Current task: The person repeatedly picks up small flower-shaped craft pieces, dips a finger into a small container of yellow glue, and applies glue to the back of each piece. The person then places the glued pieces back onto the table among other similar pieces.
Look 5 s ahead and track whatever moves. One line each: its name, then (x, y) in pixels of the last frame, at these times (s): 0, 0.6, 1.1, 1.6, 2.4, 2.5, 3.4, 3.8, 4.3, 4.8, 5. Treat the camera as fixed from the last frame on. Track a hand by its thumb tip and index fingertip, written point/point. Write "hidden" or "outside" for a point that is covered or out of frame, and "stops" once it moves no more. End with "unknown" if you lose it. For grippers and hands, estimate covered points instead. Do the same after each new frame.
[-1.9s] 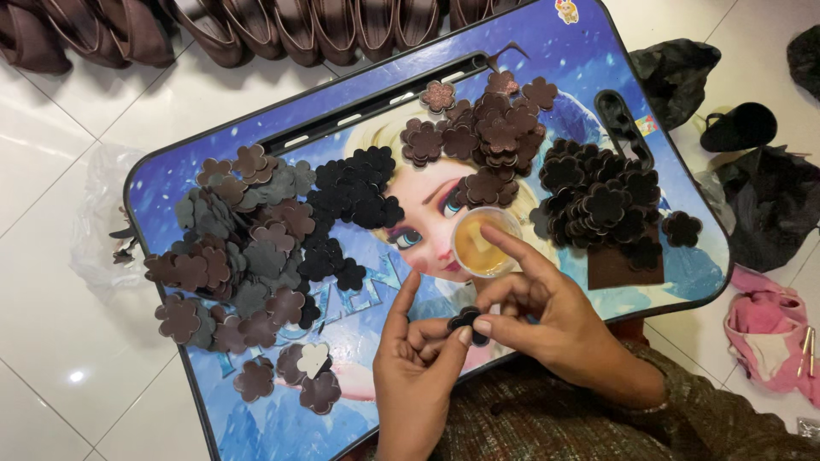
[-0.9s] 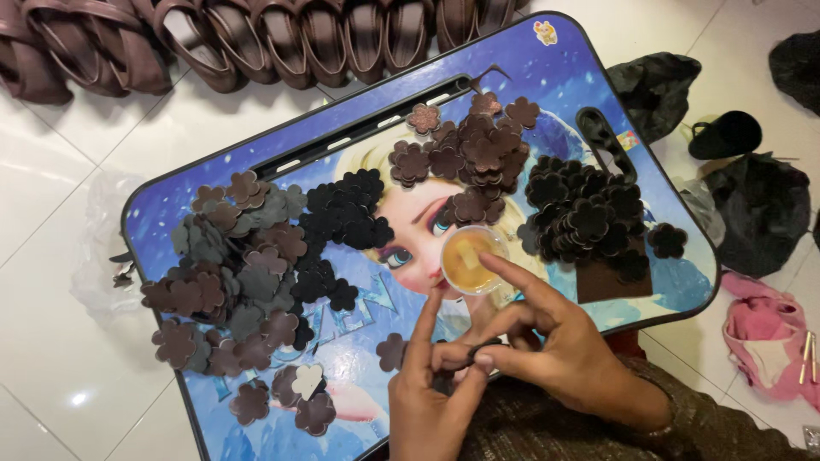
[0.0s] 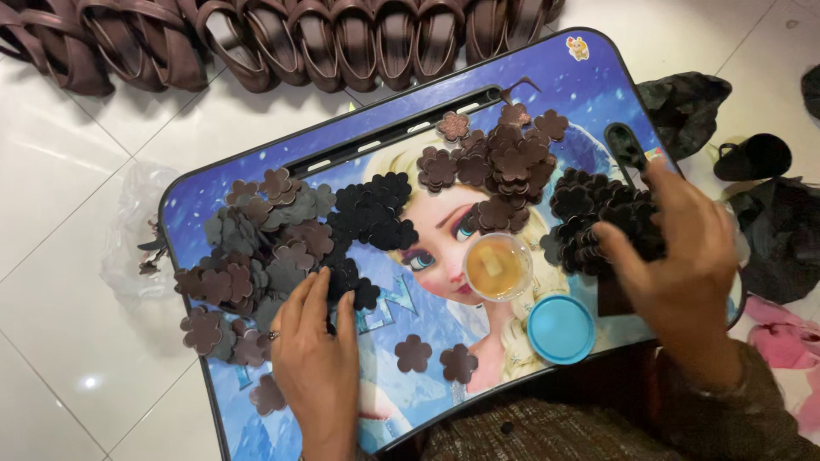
black flower piece with white back: hidden hidden (364, 318) (425, 322) (467, 339) (468, 339) (476, 359) (481, 344) (485, 333) (493, 345) (486, 353)
brown flower piece: (413, 353) (413, 353) (413, 353) (413, 353) (413, 353) (413, 353) (413, 353) (413, 353) (417, 351) (448, 349) (461, 349)
left hand: (345, 296)/(323, 275) (344, 309)/(337, 299) (349, 327)/(330, 302) (411, 331)/(375, 294) (448, 350)/(405, 293) (450, 350)/(407, 295) (454, 358)/(416, 297) (401, 345)/(382, 309) (415, 354)/(401, 338) (430, 346)/(421, 326) (433, 347)/(421, 304)
right hand: (603, 232)/(658, 167) (484, 326)/(494, 266) (508, 350)/(517, 283) (508, 369)/(523, 312) (505, 344)/(475, 329) (501, 349)/(470, 334) (495, 352)/(507, 307) (500, 346)/(516, 290) (511, 339)/(509, 295) (520, 354)/(529, 275) (509, 357)/(502, 267)

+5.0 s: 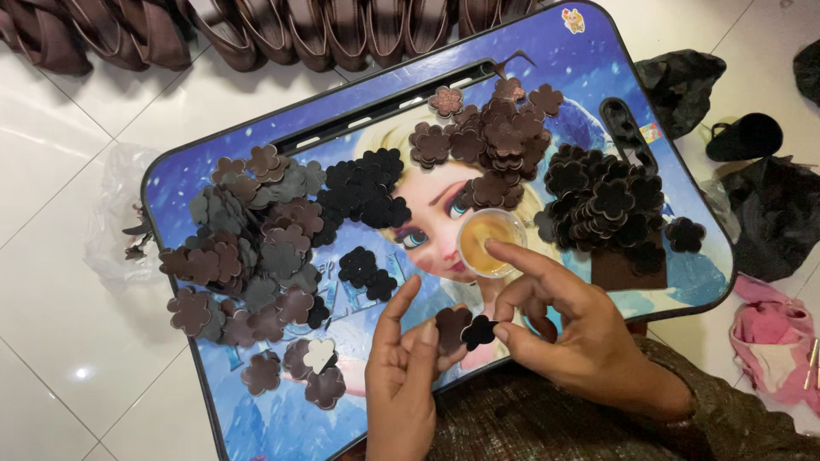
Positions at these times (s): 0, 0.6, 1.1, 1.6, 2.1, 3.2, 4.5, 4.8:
black flower piece with white back: (479, 332) (472, 335) (471, 339) (466, 335) (469, 334) (470, 329) (472, 336) (478, 351)
brown flower piece: (454, 328) (465, 334) (468, 338) (466, 336) (470, 335) (470, 330) (474, 336) (483, 350)
left hand: (425, 327)/(413, 285) (429, 326)/(429, 284) (432, 324)/(431, 284) (462, 339)/(420, 284) (462, 339)/(408, 279) (462, 341)/(402, 284) (472, 344)/(414, 282) (480, 361)/(417, 291)
right hand: (502, 336)/(495, 246) (495, 342)/(480, 236) (491, 341)/(478, 236) (494, 344)/(477, 237) (484, 333)/(480, 242) (483, 336)/(480, 243) (490, 343)/(488, 244) (499, 353)/(494, 258)

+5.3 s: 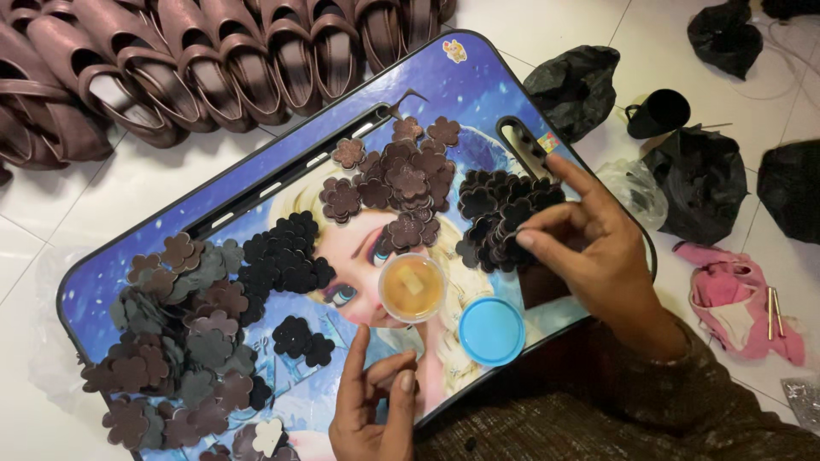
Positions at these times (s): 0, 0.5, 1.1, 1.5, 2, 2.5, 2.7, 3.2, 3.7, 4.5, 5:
left hand: (408, 377)/(362, 332) (352, 382)/(299, 350) (439, 390)/(421, 379) (262, 400)/(272, 411) (444, 401)/(426, 344) (475, 377)/(487, 367) (526, 389)/(515, 366) (533, 423)/(505, 377) (504, 376)/(481, 365) (462, 342)/(443, 342) (454, 343)/(436, 348)
right hand: (524, 239)/(552, 156) (451, 368)/(411, 315) (448, 403)/(428, 365) (435, 424)/(397, 419) (607, 317)/(459, 266) (570, 300)/(459, 279) (585, 309)/(486, 281) (589, 289)/(463, 288) (634, 291)/(504, 251) (585, 266)/(452, 229) (575, 267)/(450, 235)

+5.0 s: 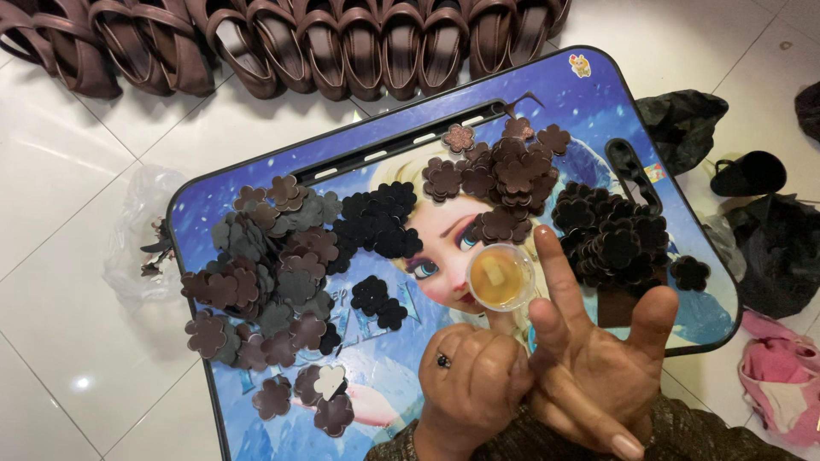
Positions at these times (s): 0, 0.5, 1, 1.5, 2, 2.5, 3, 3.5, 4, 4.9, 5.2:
black flower piece with white back: hidden hidden hidden hidden hidden (424, 329) (421, 327) (419, 324) (460, 336) (459, 340) (459, 346)
left hand: (523, 342)/(508, 342) (373, 334)/(353, 319) (402, 293)/(390, 275) (388, 306)/(378, 285) (374, 316)/(361, 307) (416, 338)/(412, 312) (427, 341)/(414, 336) (411, 340)/(395, 304) (441, 348)/(419, 300) (440, 354)/(402, 301) (439, 350)/(406, 300)
right hand: (672, 298)/(544, 238) (692, 308)/(586, 244) (539, 305)/(533, 271) (501, 332)/(498, 275) (525, 376)/(540, 298) (482, 350)/(493, 272) (479, 346)/(494, 275) (501, 368)/(522, 305) (504, 364)/(480, 336) (489, 372)/(470, 346) (515, 335)/(497, 325)

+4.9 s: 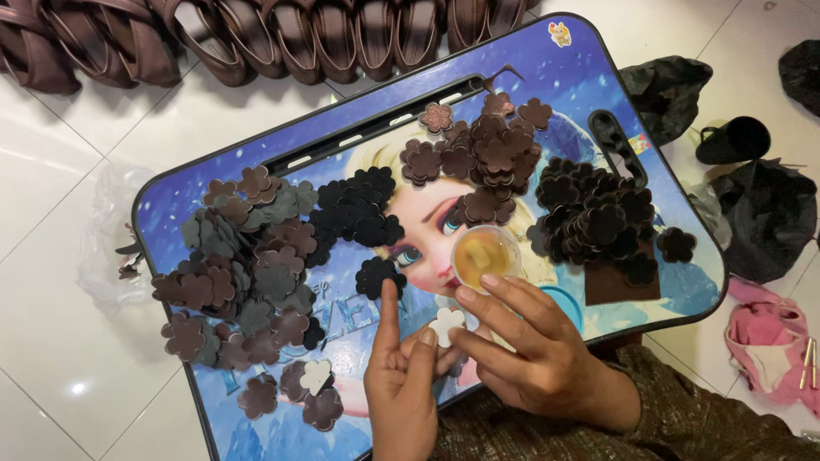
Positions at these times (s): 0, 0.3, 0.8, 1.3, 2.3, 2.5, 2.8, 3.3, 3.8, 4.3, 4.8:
black flower piece with white back: (447, 325) (448, 330) (463, 351) (475, 330) (478, 328) (476, 330) (476, 330) (477, 327) (479, 328) (475, 335) (505, 334)
pile of brown and grey flower pieces: (238, 271) (238, 271) (238, 271) (248, 265) (260, 295) (271, 310) (294, 311) (294, 308) (287, 314) stops
left hand: (428, 340)/(388, 289) (427, 336)/(392, 287) (439, 343)/(418, 287) (244, 292)/(202, 267) (258, 278)/(237, 233) (290, 304)/(267, 261) (381, 349)/(374, 323) (369, 323)/(324, 268) (399, 329)/(370, 311) (337, 330)/(341, 321) (438, 343)/(407, 301)
right hand: (477, 355)/(456, 331) (502, 317)/(482, 309) (476, 355)/(486, 337) (494, 329)/(504, 291) (501, 329)/(510, 283) (498, 332)/(508, 282) (498, 330)/(511, 280) (505, 327)/(518, 277) (507, 328)/(520, 276) (501, 338)/(513, 277) (526, 332)/(523, 244)

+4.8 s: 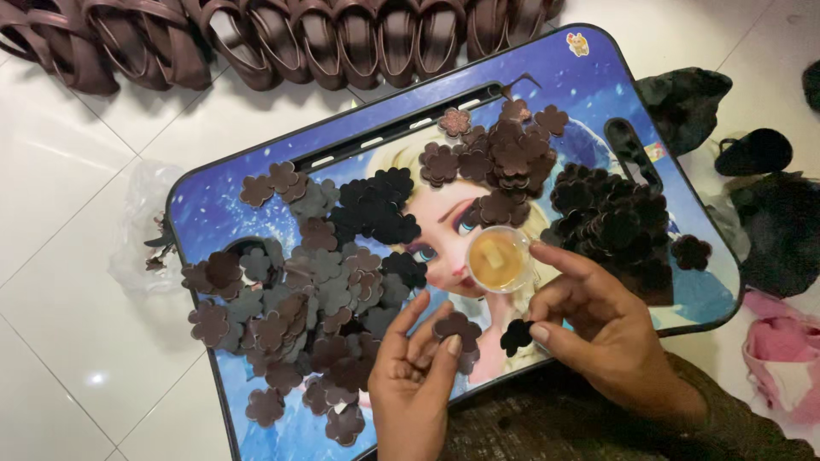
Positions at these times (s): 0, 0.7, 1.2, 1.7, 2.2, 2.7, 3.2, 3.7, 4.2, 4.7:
black flower piece with white back: (518, 337) (537, 314) (531, 318) (494, 346) (492, 333) (482, 333) stops
brown flower piece: (456, 334) (478, 338) (479, 341) (487, 340) (474, 332) (476, 329) (479, 331) (476, 336) stops
left hand: (450, 345)/(421, 302) (445, 333)/(444, 291) (442, 333)/(446, 295) (448, 338)/(456, 301) (436, 330)/(444, 291) (447, 331)/(449, 291) (473, 344)/(450, 295) (470, 344)/(444, 295) (448, 334)/(438, 291) (479, 345)/(439, 292)
right hand: (539, 336)/(537, 249) (560, 314)/(570, 230) (551, 319)/(560, 232) (515, 350)/(515, 251) (513, 338)/(534, 244) (506, 340)/(530, 247) (503, 341)/(525, 249) (521, 330)/(533, 245) (503, 342)/(515, 252) (514, 324)/(521, 245)

